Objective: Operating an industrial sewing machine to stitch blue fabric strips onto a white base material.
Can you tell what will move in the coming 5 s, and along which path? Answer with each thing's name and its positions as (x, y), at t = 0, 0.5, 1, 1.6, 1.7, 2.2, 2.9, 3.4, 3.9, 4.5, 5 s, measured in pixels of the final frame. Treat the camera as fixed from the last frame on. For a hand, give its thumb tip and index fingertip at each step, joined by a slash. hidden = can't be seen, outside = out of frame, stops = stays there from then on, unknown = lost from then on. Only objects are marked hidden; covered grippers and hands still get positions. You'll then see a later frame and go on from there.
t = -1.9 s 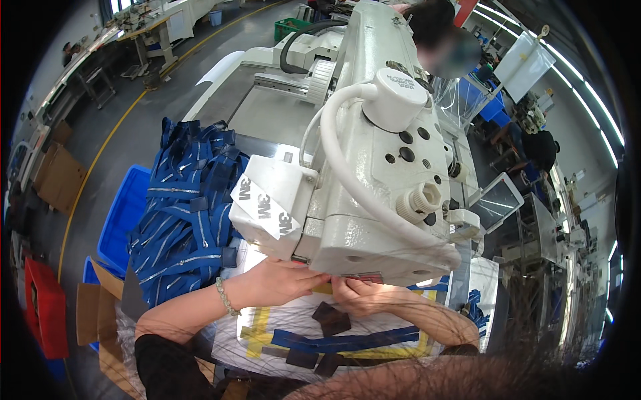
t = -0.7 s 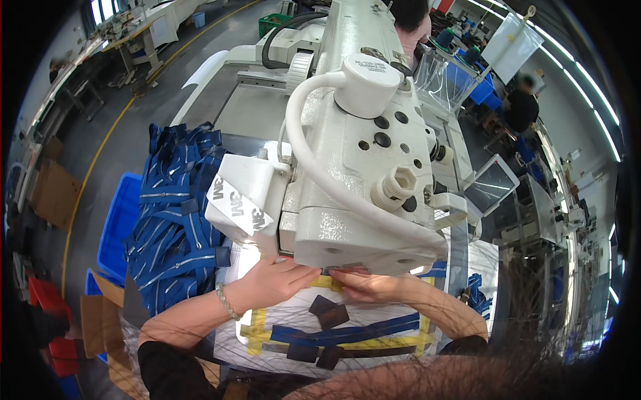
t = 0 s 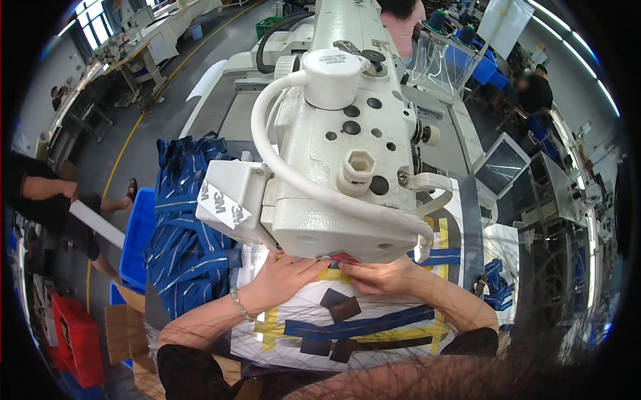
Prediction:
blue zipper strip: (421, 257) (416, 257) (410, 255) (411, 255) (412, 254) (411, 254) (403, 250) (415, 237) (419, 238) (401, 261) (422, 264)
left hand: (313, 280)/(326, 260) (313, 276)/(328, 257) (310, 273)/(326, 257) (312, 273)/(327, 257) (313, 275)/(328, 257) (313, 274)/(327, 258) (298, 270)/(308, 254) (312, 251)/(317, 223) (308, 252)/(316, 224) (307, 280)/(296, 249) (320, 286)/(319, 252)
right hand: (357, 281)/(345, 270) (355, 283)/(348, 268) (355, 280)/(351, 270) (356, 278)/(352, 268) (355, 279)/(351, 268) (354, 279)/(350, 269) (346, 276)/(340, 265) (349, 267)/(348, 257) (353, 268)/(351, 257) (369, 270)/(369, 244) (367, 272)/(362, 254)

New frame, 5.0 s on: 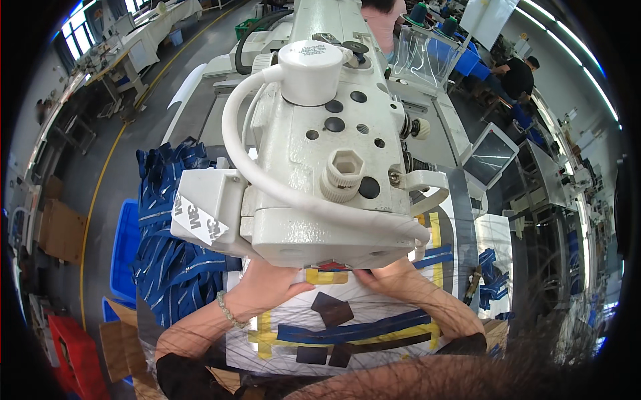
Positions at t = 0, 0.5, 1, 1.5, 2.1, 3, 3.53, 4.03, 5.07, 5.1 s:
blue zipper strip: (416, 261) (415, 271) (391, 278) (388, 324) (365, 352) (363, 353) (364, 354) (368, 353) (369, 340) (369, 340)
left hand: (312, 291)/(309, 256) (313, 289)/(310, 262) (321, 292)/(323, 269) (338, 310)/(355, 279) (341, 302)/(330, 305) (336, 296)/(327, 305) (337, 301)/(324, 306) (337, 294)/(326, 303) (330, 274)/(330, 296) (330, 273)/(330, 295)
right hand: (359, 273)/(352, 255) (356, 271)/(347, 256) (386, 282)/(374, 276) (384, 332)/(372, 322) (342, 326)/(333, 326) (339, 321)/(328, 327) (338, 320)/(328, 327) (342, 310)/(329, 322) (348, 299)/(337, 324) (348, 299)/(338, 325)

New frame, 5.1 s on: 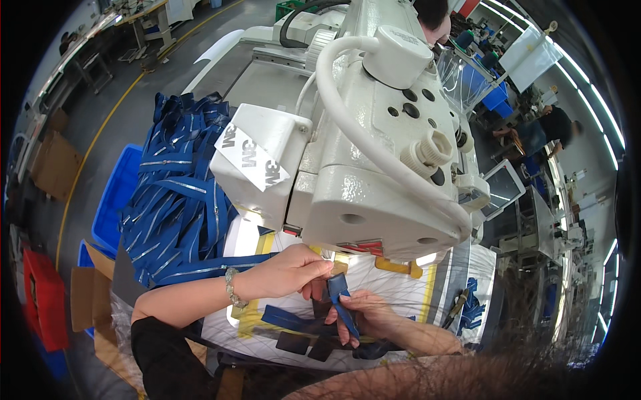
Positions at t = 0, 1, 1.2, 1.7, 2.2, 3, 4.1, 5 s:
blue zipper strip: (356, 338) (361, 351) (360, 351) (331, 325) (202, 328) hidden hidden hidden
left hand: (332, 262)/(325, 285) (336, 292)/(312, 293) (335, 294)/(315, 291) (301, 274)/(286, 278) (243, 257)/(249, 235) (237, 302)/(249, 269) (317, 311)/(325, 301) (322, 299)/(315, 295)
right hand: (342, 293)/(325, 317) (337, 305)/(332, 325) (336, 307)/(333, 324) (335, 345)/(319, 332) (233, 351)/(210, 321) (336, 318)/(343, 306) (334, 303)/(333, 306) (327, 308)/(323, 297)

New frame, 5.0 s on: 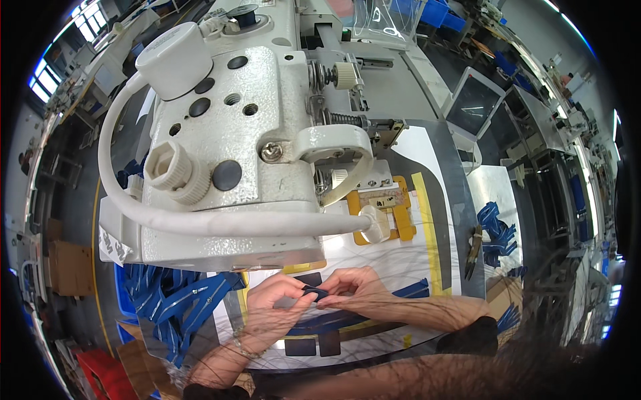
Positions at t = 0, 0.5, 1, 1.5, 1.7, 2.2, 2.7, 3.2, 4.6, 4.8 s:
small dark fabric patch: (314, 293) (316, 292) (313, 295) (315, 292) (315, 292) (322, 303) (317, 288) (315, 283) (308, 234) (303, 239)
left hand: (312, 298)/(303, 296) (314, 298)/(303, 299) (316, 299)/(297, 300) (316, 297)/(300, 301) (316, 296)/(299, 301) (321, 307)/(305, 308) (315, 295)/(313, 298) (311, 290)/(308, 295) (307, 266)/(305, 242) (307, 277)/(304, 247)
right hand: (321, 304)/(316, 294) (322, 303)/(318, 295) (323, 303)/(322, 299) (323, 300)/(322, 297) (323, 299)/(321, 296) (329, 305)/(336, 301) (321, 296)/(331, 295) (317, 295)/(328, 294) (315, 230)/(316, 225) (307, 234)/(313, 235)

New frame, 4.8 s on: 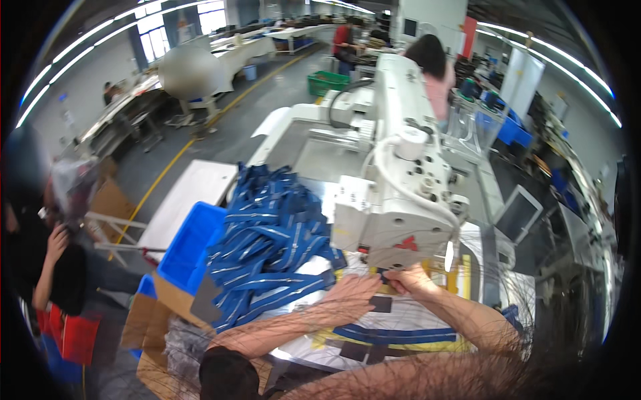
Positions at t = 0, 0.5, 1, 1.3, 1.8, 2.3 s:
left hand: (370, 308)/(379, 283) (375, 318)/(383, 288) (378, 320)/(382, 287) (378, 318)/(380, 285) (365, 315)/(378, 282) (362, 317)/(376, 282)
right hand: (385, 274)/(388, 277) (385, 277)/(391, 281) (381, 279)/(385, 282) (381, 281)/(387, 285) (398, 304)/(390, 287) (397, 301)/(388, 288)

